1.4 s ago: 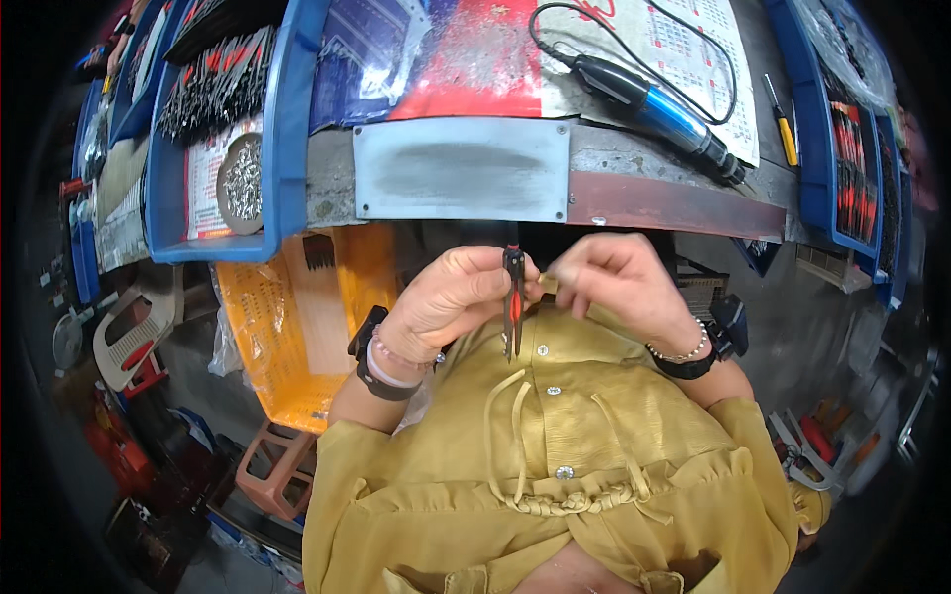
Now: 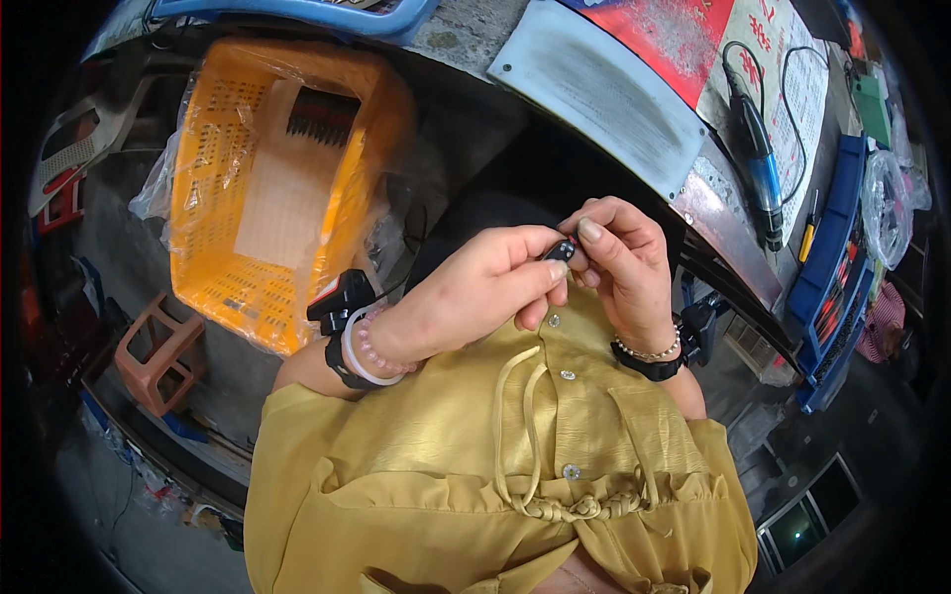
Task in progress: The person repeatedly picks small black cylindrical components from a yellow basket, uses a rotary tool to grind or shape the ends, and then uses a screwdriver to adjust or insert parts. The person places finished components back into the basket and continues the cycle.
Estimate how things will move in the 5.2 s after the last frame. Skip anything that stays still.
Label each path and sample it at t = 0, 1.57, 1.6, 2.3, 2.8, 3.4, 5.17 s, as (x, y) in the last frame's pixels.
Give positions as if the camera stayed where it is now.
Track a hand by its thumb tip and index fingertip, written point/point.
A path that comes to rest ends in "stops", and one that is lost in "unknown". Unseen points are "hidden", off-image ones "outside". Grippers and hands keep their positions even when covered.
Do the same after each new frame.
black and red drawing compass: (559, 252) (295, 129) (293, 127) hidden hidden hidden hidden
left hand: (561, 267)/(582, 274) (295, 134)/(295, 122) (288, 132)/(287, 122) (302, 110)/(300, 109) (309, 108)/(307, 104) (298, 122)/(293, 116) (296, 101)/(290, 96)
right hand: (585, 226)/(570, 231) (676, 130)/(681, 117) (674, 130)/(679, 118) (661, 147)/(670, 135) (663, 146)/(672, 134) (651, 134)/(660, 125) (644, 142)/(652, 129)

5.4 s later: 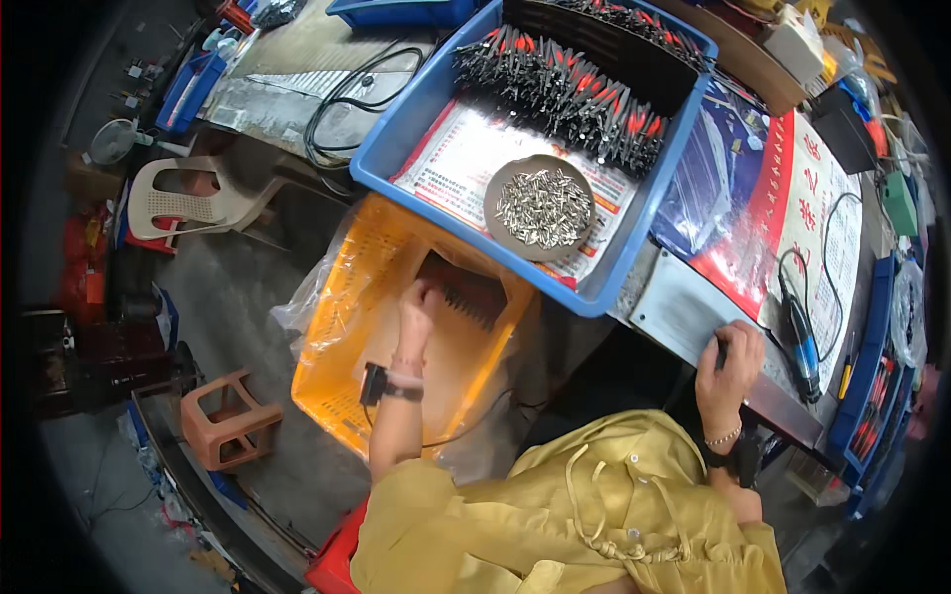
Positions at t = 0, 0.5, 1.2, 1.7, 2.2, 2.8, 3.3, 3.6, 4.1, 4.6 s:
black and red drawing compass: hidden hidden hidden hidden (764, 326) (720, 423) (723, 419) (728, 416) (733, 410) (734, 410)
blue and black corded electric screwdriver: (801, 346) (801, 346) (801, 346) (798, 346) (829, 366) (796, 451) (773, 436) (777, 433) (832, 438) (827, 423)
left hand: (436, 291)/(435, 285) (689, 388)/(701, 376) (726, 99)/(726, 89) (737, 123)/(726, 107) (781, 324)/(775, 312) (731, 399)/(732, 420) (730, 393)/(731, 420) (735, 400)/(733, 424) (734, 417)/(739, 426) (736, 418)/(739, 428)
right hand: (716, 343)/(721, 337) (724, 367)/(731, 355) (799, 409)/(808, 403) (794, 379)/(811, 364) (806, 391)/(842, 358) (761, 452)/(782, 423) (736, 448)/(751, 408) (738, 451)/(753, 413) (806, 498)/(840, 468) (800, 485)/(829, 456)

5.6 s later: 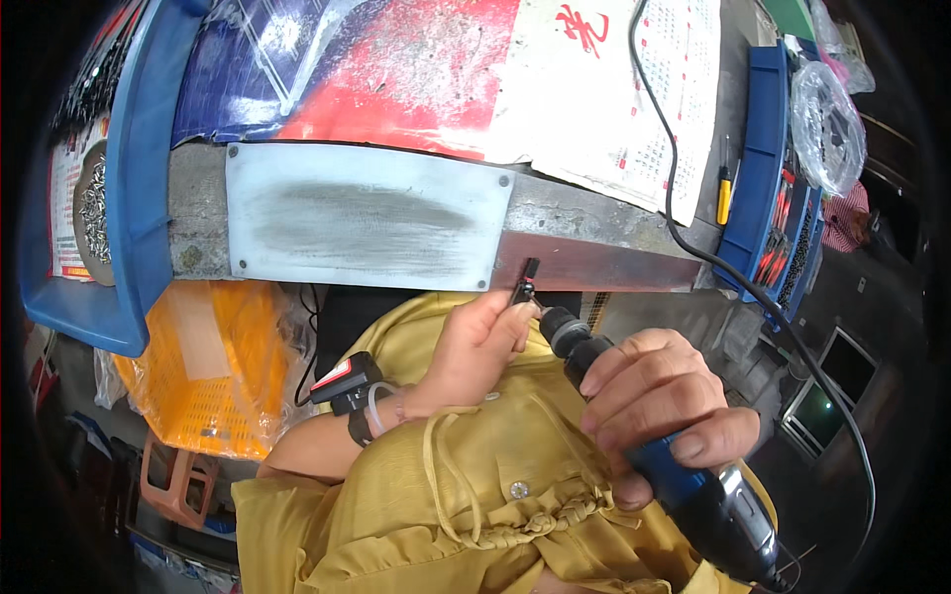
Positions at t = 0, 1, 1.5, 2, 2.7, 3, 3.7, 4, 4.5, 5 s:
black and red drawing compass: (523, 293) (522, 290) (519, 288) (520, 293) (517, 287) (506, 304) (530, 304) (498, 293) (480, 289) (463, 283)
blue and black corded electric screwdriver: (657, 443) (673, 431) (682, 437) (670, 434) (721, 374) (619, 153) (630, 167) stops
small yellow-handled screwdriver: (724, 186) (724, 186) (724, 186) (724, 186) (724, 186) (724, 186) (718, 228) (612, 341) (558, 344) (555, 333)
left hand: (528, 310)/(539, 318) (527, 306)/(532, 325) (525, 305)/(536, 314) (526, 310)/(537, 318) (523, 302)/(534, 315) (501, 318)/(526, 298) (532, 320)/(551, 312) (510, 310)/(522, 295) (487, 307)/(506, 290) (472, 295)/(477, 263)
right hand: (609, 500)/(675, 443) (616, 484)/(703, 412) (628, 491)/(711, 424) (624, 486)/(687, 422) (675, 424)/(742, 310) (576, 170)/(631, 142) (736, 196)/(736, 178) (616, 301)/(571, 280) (564, 363)/(578, 332) (563, 354)/(566, 320)

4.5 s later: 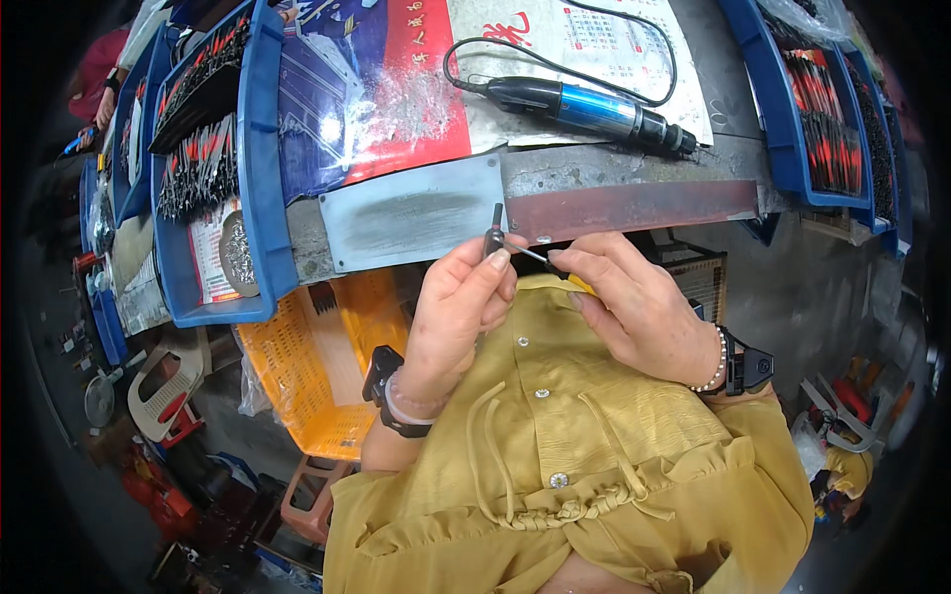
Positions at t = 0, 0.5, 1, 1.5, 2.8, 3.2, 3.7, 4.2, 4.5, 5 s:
black and red drawing compass: (493, 245) (487, 247) (484, 242) (482, 243) (470, 239) (471, 244) (476, 244) (497, 263) (527, 266) (522, 270)
small yellow-handled screwdriver: (568, 276) (569, 269) (553, 270) (551, 268) (554, 248) (545, 266) (554, 265) (720, 98) (725, 73) (725, 73)
left hand: (498, 256)/(521, 244) (495, 254)/(497, 231) (494, 252)/(484, 231) (488, 248)/(482, 228) (479, 239)/(473, 234) (484, 245)/(482, 243) (485, 244)/(481, 236) (499, 265)/(520, 263) (531, 269)/(546, 256) (515, 284)/(522, 272)
right hand: (586, 297)/(564, 253) (583, 288)/(564, 251) (561, 293)/(533, 255) (545, 270)/(527, 268) (545, 252)/(533, 242) (547, 283)/(523, 252) (540, 272)/(517, 260) (727, 98)/(723, 72) (544, 309)/(545, 304) (511, 316)/(528, 326)

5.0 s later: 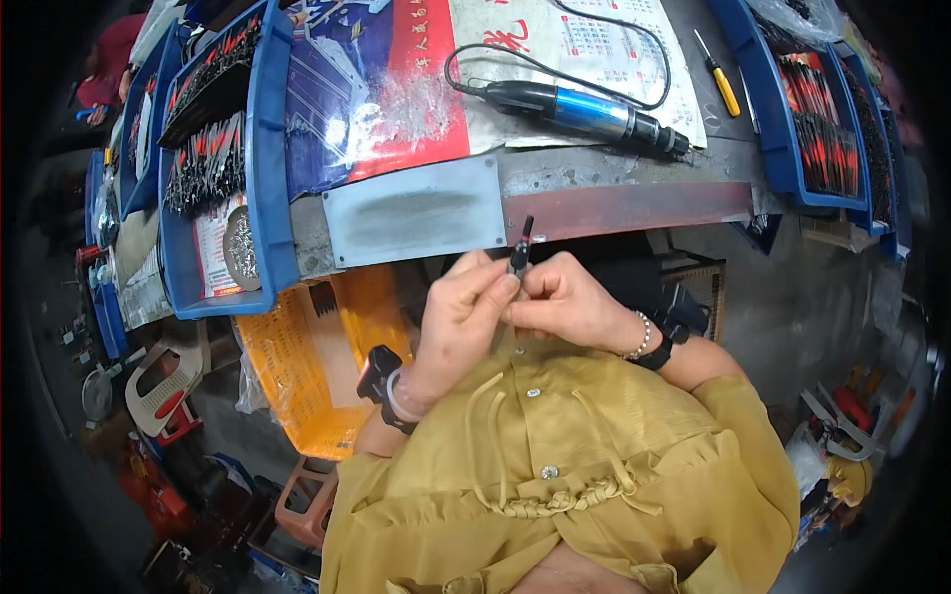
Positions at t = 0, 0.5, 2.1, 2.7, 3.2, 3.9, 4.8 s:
black and red drawing compass: (517, 267) (518, 256) (511, 274) (509, 277) (497, 260) (485, 246) (474, 251)
small yellow-handled screwdriver: (719, 79) (719, 79) (719, 79) (719, 79) (719, 79) (715, 72) (545, 267)
left hand: (510, 281)/(517, 270) (511, 273)/(521, 261) (496, 288)/(503, 276) (494, 299)/(499, 283) (476, 258)/(515, 261) (476, 250)/(498, 243) (484, 253)/(509, 247)
right hand: (505, 312)/(523, 323) (498, 304)/(515, 325) (491, 318)/(498, 333) (490, 329)/(505, 346) (506, 289)/(514, 314) (722, 85)/(727, 75) (569, 292)/(542, 259)

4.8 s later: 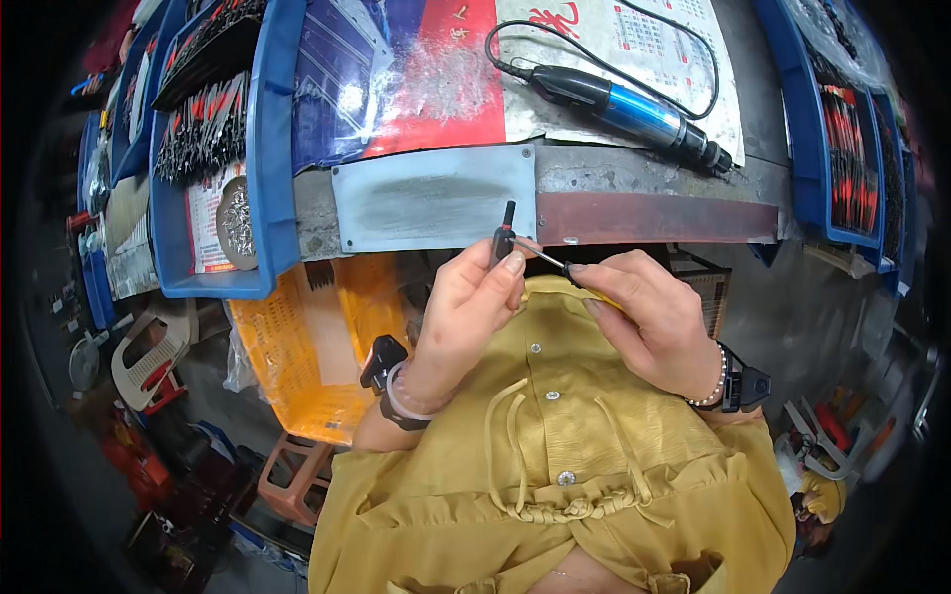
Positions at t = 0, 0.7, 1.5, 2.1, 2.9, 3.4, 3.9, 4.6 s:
black and red drawing compass: (502, 248) (497, 239) (488, 236) (492, 223) (492, 229) (494, 228) (495, 247) (492, 250)
small yellow-handled screwdriver: (581, 276) (575, 272) (576, 267) (587, 268) (579, 265) (591, 276) (589, 294) (589, 286)
left hand: (514, 253)/(539, 247) (508, 250)/(501, 239) (499, 243)/(488, 231) (509, 229)/(499, 226) (505, 236)/(497, 222) (516, 228)/(511, 225) (511, 256)/(528, 259) (508, 254)/(502, 254)
right hand: (601, 304)/(583, 269) (579, 288)/(566, 254) (560, 281)/(538, 258) (577, 287)/(560, 248) (569, 290)/(540, 250) (574, 275)/(561, 238) (588, 314)/(569, 279) (580, 306)/(547, 263)

